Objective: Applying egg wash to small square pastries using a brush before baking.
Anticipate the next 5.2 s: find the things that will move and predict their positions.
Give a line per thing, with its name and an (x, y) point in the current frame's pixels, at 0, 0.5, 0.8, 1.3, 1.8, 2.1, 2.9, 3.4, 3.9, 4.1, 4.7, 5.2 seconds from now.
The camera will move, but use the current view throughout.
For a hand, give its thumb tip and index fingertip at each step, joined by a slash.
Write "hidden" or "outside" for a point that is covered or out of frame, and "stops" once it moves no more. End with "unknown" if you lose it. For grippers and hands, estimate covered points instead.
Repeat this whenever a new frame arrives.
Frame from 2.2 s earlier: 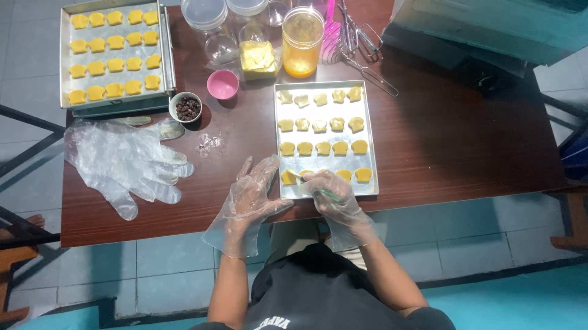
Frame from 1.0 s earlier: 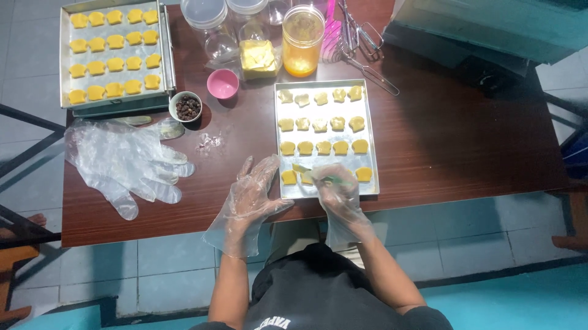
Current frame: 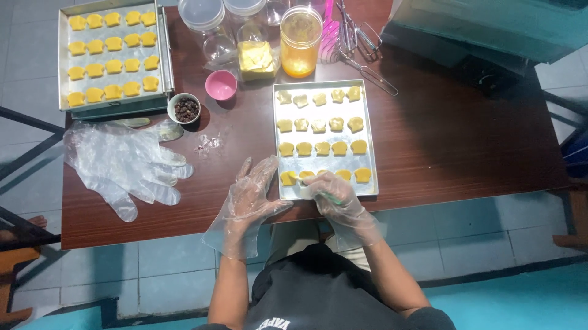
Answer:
green-handled pastry brush: (314, 188) (317, 181) (315, 188) (315, 185) (334, 175) (338, 177) (338, 176) (340, 181) (340, 177) (331, 194) (331, 200) (345, 183)
right hand: (308, 189)/(308, 194) (309, 185)/(311, 187) (308, 193)/(309, 191) (308, 189)/(312, 185) (321, 174)/(334, 174) (330, 178)/(341, 181) (323, 178)/(334, 179) (328, 181)/(340, 184) (329, 179)/(338, 180) (325, 190)/(327, 196) (324, 202)/(320, 207) (332, 182)/(337, 184)

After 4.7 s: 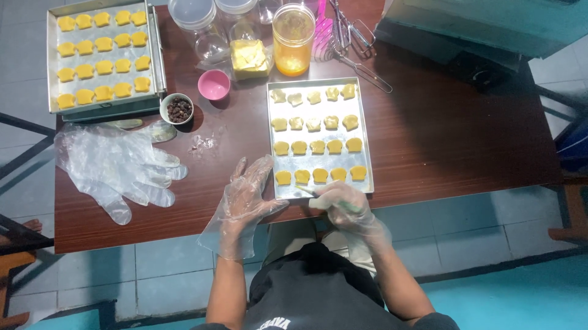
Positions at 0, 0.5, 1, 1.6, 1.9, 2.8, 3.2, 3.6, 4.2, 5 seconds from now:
green-handled pastry brush: (327, 198) (341, 181) (329, 197) (326, 179) (338, 187) (326, 184) (330, 183) (325, 177) (328, 183) (331, 182)
right hand: (319, 201)/(316, 206) (327, 180)/(333, 182) (322, 194)/(319, 202) (317, 178)/(319, 180) (328, 184)/(329, 184) (323, 205)/(316, 189) (315, 177)/(320, 181) (312, 177)/(319, 181) (313, 184)/(320, 186) (317, 185)/(326, 183)

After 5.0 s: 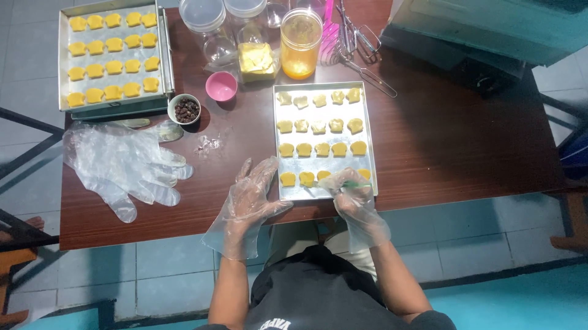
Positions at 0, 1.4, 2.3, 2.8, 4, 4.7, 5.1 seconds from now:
green-handled pastry brush: (336, 185) (335, 187) (337, 181) (333, 176) (337, 175) (329, 195) (328, 190)
right hand: (323, 187)/(331, 185) (318, 185)/(326, 184) (322, 196)/(329, 183) (324, 191)/(330, 187) (328, 178)/(337, 180) (319, 214)/(327, 207) (320, 192)/(322, 195)

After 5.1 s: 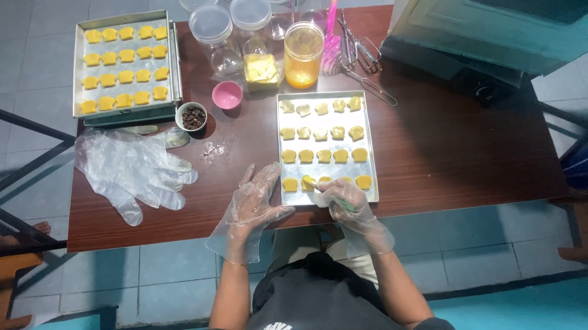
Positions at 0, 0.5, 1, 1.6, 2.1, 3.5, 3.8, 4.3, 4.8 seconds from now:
green-handled pastry brush: (329, 194) (339, 186) (328, 193) (341, 187) (327, 204) (326, 196) (317, 188) (314, 192) (321, 190)
right hand: (321, 196)/(324, 199) (325, 188)/(334, 190) (327, 184)/(332, 186) (324, 192)/(334, 187) (322, 206)/(323, 209) (317, 190)/(320, 196) (307, 180)/(312, 187) (303, 185)/(310, 192) (310, 186)/(319, 192)

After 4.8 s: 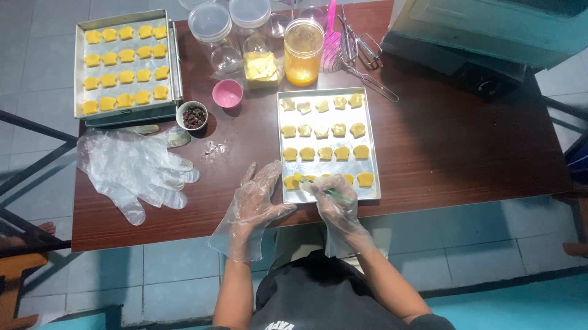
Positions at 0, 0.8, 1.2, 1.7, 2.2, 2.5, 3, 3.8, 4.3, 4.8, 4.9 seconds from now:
green-handled pastry brush: (322, 189) (317, 197) (313, 194) (321, 194) (315, 193) (325, 189) (318, 189) (326, 194) (311, 201) (319, 194) (319, 193)
right hand: (311, 184)/(320, 191) (305, 194)/(316, 199) (304, 190)/(310, 197) (309, 187)/(319, 197) (300, 186)/(315, 196) (312, 178)/(324, 186) (307, 181)/(317, 192) (315, 189)/(326, 199) (304, 202)/(304, 208) (312, 190)/(319, 199) (312, 183)/(320, 193)

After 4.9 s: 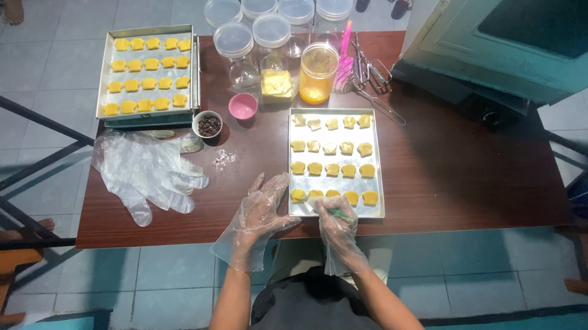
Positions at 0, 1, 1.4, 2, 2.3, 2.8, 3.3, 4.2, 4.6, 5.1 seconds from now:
green-handled pastry brush: (323, 207) (326, 208) (322, 214) (325, 211) (325, 211) (317, 223) (320, 208) (343, 204) (344, 205) (354, 200)
right hand: (317, 196)/(325, 207) (320, 201)/(332, 212) (316, 211)/(314, 215) (318, 214)/(318, 215) (320, 212)/(327, 217) (313, 228)/(315, 225) (313, 208)/(316, 213) (344, 201)/(352, 206) (341, 199)/(349, 208) (345, 197)/(356, 202)

